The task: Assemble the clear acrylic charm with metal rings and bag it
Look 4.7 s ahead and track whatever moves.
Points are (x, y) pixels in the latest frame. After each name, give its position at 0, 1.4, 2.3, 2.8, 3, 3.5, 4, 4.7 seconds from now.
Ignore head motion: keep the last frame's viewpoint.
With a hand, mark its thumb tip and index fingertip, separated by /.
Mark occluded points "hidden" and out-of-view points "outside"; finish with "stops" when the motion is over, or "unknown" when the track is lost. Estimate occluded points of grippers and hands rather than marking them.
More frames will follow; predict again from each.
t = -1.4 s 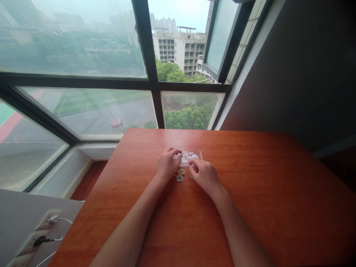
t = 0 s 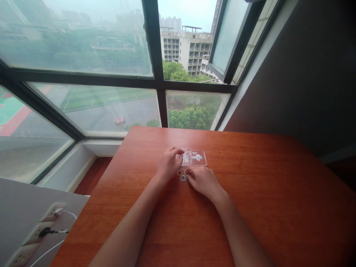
small yellow ring: (185, 172) (191, 163) (181, 155) hidden hidden hidden hidden hidden
small pale green ring: hidden hidden (199, 177) (192, 178) stops
left hand: (181, 156)/(184, 154) (192, 162)/(192, 165) (179, 155)/(182, 154) (178, 159)/(181, 160) (179, 161)/(181, 163) (179, 165)/(180, 168) (180, 166)/(180, 169) (183, 166)/(185, 167)
right hand: (189, 175)/(187, 175) (194, 166)/(193, 165) (203, 169)/(202, 170) (198, 175)/(194, 177) (196, 171)/(193, 172) (196, 171)/(193, 171) (195, 174)/(192, 176) (193, 170)/(190, 169)

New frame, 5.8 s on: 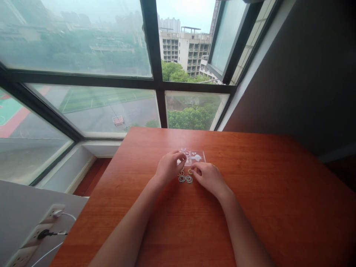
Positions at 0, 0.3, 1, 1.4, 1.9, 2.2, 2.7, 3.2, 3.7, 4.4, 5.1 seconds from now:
small yellow ring: (190, 171) (190, 171) (190, 171) (190, 171) (191, 172) (191, 171) (189, 165) (182, 156) hidden hidden hidden
small pale ring: (181, 173) (181, 173) (181, 173) (181, 173) (181, 173) (181, 173) (181, 173) (181, 173) (182, 173) (186, 174) (191, 164)
left hand: (183, 161)/(186, 162) (177, 159)/(179, 159) (187, 167)/(192, 167) (182, 161)/(185, 164) (178, 159)/(179, 160) (179, 160)/(180, 162) (187, 167)/(190, 168) (180, 160)/(182, 162) (177, 158)/(178, 159) (177, 159)/(179, 160) (189, 165)/(190, 167)
right hand: (193, 171)/(191, 171) (193, 173)/(191, 175) (193, 168)/(191, 167) (195, 167)/(193, 167) (193, 174)/(192, 177) (193, 174)/(192, 177) (193, 169)/(191, 169) (193, 168)/(192, 168) (187, 175)/(182, 176) (189, 173)/(188, 174) (193, 166)/(193, 166)

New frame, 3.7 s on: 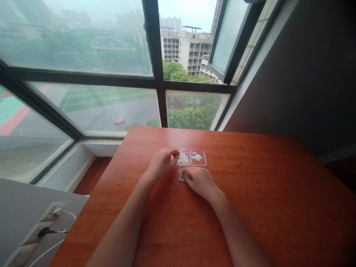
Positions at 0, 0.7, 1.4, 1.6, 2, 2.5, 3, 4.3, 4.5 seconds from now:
small pale ring: (182, 173) (187, 174) (191, 164) (191, 164) (181, 157) hidden hidden hidden hidden
small yellow ring: (180, 172) (180, 172) (180, 172) (180, 172) (180, 172) (182, 174) (192, 172) (181, 156) hidden
left hand: (177, 158)/(179, 158) (178, 158)/(180, 159) (190, 165)/(190, 166) (189, 166)/(190, 168) (178, 159)/(180, 161) (176, 158)/(178, 159) stops
right hand: (187, 175)/(183, 175) (189, 172)/(188, 174) (194, 166)/(193, 166) (194, 166)/(194, 166) (192, 167)/(190, 167) (185, 175)/(183, 176) (194, 171)/(193, 171) (194, 169)/(192, 170) (194, 173)/(193, 176)

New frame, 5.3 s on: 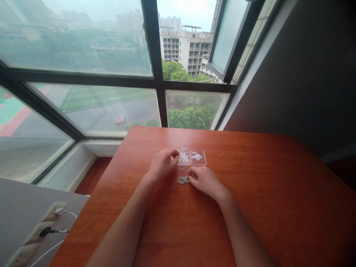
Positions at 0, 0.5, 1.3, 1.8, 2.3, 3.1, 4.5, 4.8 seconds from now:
small pale green ring: (187, 179) (189, 171) (185, 159) hidden hidden hidden hidden hidden
small light blue ring: (181, 180) (181, 180) (181, 180) (182, 180) (187, 168) (185, 158) hidden hidden
left hand: (176, 158)/(178, 159) (179, 159)/(180, 159) (184, 160)/(185, 159) (179, 156)/(181, 156) (180, 158)/(182, 158) (183, 159)/(185, 159) (187, 163)/(188, 165) (184, 159)/(186, 160)
right hand: (191, 177)/(190, 179) (192, 170)/(192, 172) (193, 167)/(192, 167) (184, 179)/(184, 179) (188, 170)/(188, 170) (196, 166)/(195, 166) (195, 164)/(195, 164) (196, 169)/(194, 169)

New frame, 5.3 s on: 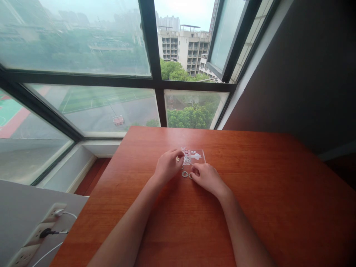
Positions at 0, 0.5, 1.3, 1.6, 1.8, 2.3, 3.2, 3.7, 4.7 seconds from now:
small cream ring: (191, 175) (190, 177) (192, 163) (185, 159) (183, 158) hidden hidden hidden hidden
small pale green ring: (185, 174) (185, 174) (185, 174) (185, 174) (185, 174) (185, 174) (191, 158) (187, 157) hidden
small white ring: (185, 174) (185, 174) (185, 174) (185, 174) (185, 174) (185, 174) (185, 174) (185, 174) (188, 164)
left hand: (182, 159)/(184, 159) (182, 159)/(184, 159) (190, 164)/(191, 166) (185, 159)/(186, 160) (182, 157)/(184, 157) (178, 154)/(180, 154) (190, 159)/(191, 160) (186, 158)/(188, 159) (182, 158)/(185, 158)
right hand: (193, 174)/(193, 175) (193, 175)/(192, 177) (195, 163)/(194, 163) (195, 163)/(194, 164) (194, 166)/(192, 166) (187, 175)/(187, 175) (195, 160)/(195, 160) (194, 162)/(194, 160) (192, 167)/(191, 167)

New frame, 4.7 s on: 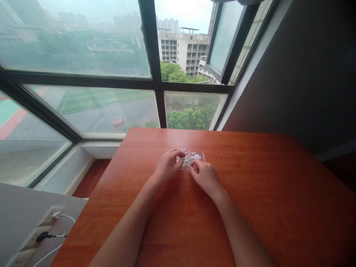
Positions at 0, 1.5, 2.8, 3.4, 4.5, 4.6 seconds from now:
small light blue ring: (181, 168) (185, 172) (190, 161) (185, 157) hidden hidden
left hand: (182, 159)/(185, 159) (179, 158)/(183, 158) (189, 161)/(190, 163) (183, 158)/(185, 157) (186, 162)/(188, 162) (185, 161)/(188, 160)
right hand: (192, 168)/(191, 168) (188, 173)/(188, 174) (193, 164)/(192, 164) (200, 162)/(198, 162) stops

